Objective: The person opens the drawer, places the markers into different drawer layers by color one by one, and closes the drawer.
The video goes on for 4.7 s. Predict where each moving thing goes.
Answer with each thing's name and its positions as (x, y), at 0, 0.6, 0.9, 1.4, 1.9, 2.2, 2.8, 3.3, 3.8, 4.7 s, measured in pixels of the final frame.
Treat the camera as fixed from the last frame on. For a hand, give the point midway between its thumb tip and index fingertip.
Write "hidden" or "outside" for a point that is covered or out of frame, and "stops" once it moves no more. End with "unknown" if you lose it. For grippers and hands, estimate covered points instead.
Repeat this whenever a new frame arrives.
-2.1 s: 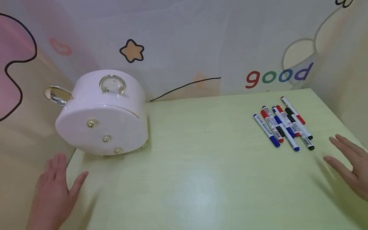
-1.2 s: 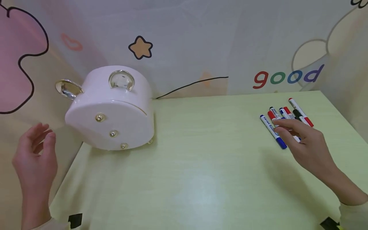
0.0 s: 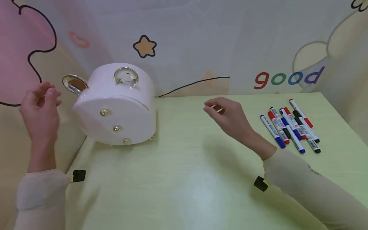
white organizer box with gold ears: (116, 100) (116, 100) (116, 100) (116, 100) (117, 100) (116, 100) (128, 101) (137, 101) (145, 102) (162, 101)
white top drawer with gold knob: (108, 109) (108, 109) (108, 109) (108, 109) (108, 109) (108, 109) (122, 109) (131, 109) (140, 111) (159, 110)
left hand: (64, 88) (67, 78) (74, 79) (78, 80) (80, 81) (81, 82) (93, 83) (104, 84) (113, 84) (132, 84)
right hand: (206, 108) (173, 100) (163, 100) (154, 98) (152, 99) (152, 99) (164, 100) (172, 101) (181, 100) (198, 102)

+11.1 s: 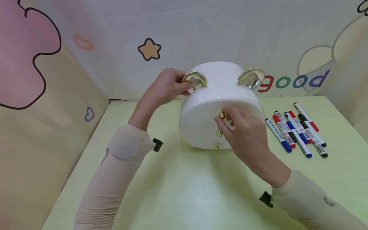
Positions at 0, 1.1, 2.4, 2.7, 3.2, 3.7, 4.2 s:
white top drawer with gold knob: (222, 111) (223, 118) (226, 131) (226, 134) (227, 137) stops
right hand: (218, 117) (223, 125) (229, 151) (228, 154) (229, 161) (229, 167) (228, 168)

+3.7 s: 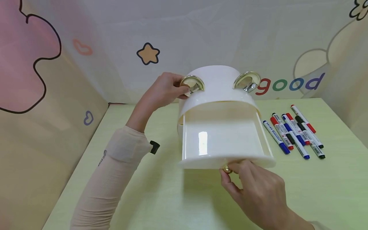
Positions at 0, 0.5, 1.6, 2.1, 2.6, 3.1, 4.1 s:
right hand: (226, 168) (225, 169) (295, 140) (295, 127) (289, 125) (280, 127) (271, 132)

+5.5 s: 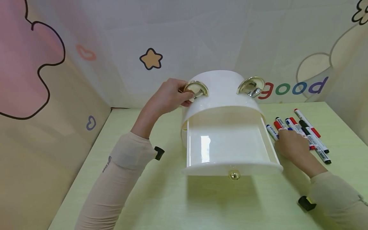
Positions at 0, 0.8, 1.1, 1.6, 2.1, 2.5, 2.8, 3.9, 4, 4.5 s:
white marker with blue cap: (277, 139) (287, 141) (290, 140) (299, 137) (305, 135) (308, 134) (308, 135) (299, 141) (296, 140) (280, 137)
right hand: (275, 140) (279, 139) (282, 138) (289, 133) (296, 129) (298, 129) (297, 130) (285, 135) (283, 135) (269, 134)

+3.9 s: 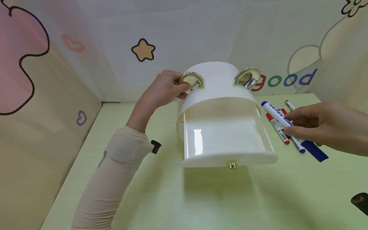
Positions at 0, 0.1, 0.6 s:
white marker with blue cap: (293, 131) (291, 130) (277, 128)
right hand: (279, 126) (277, 126) (264, 125)

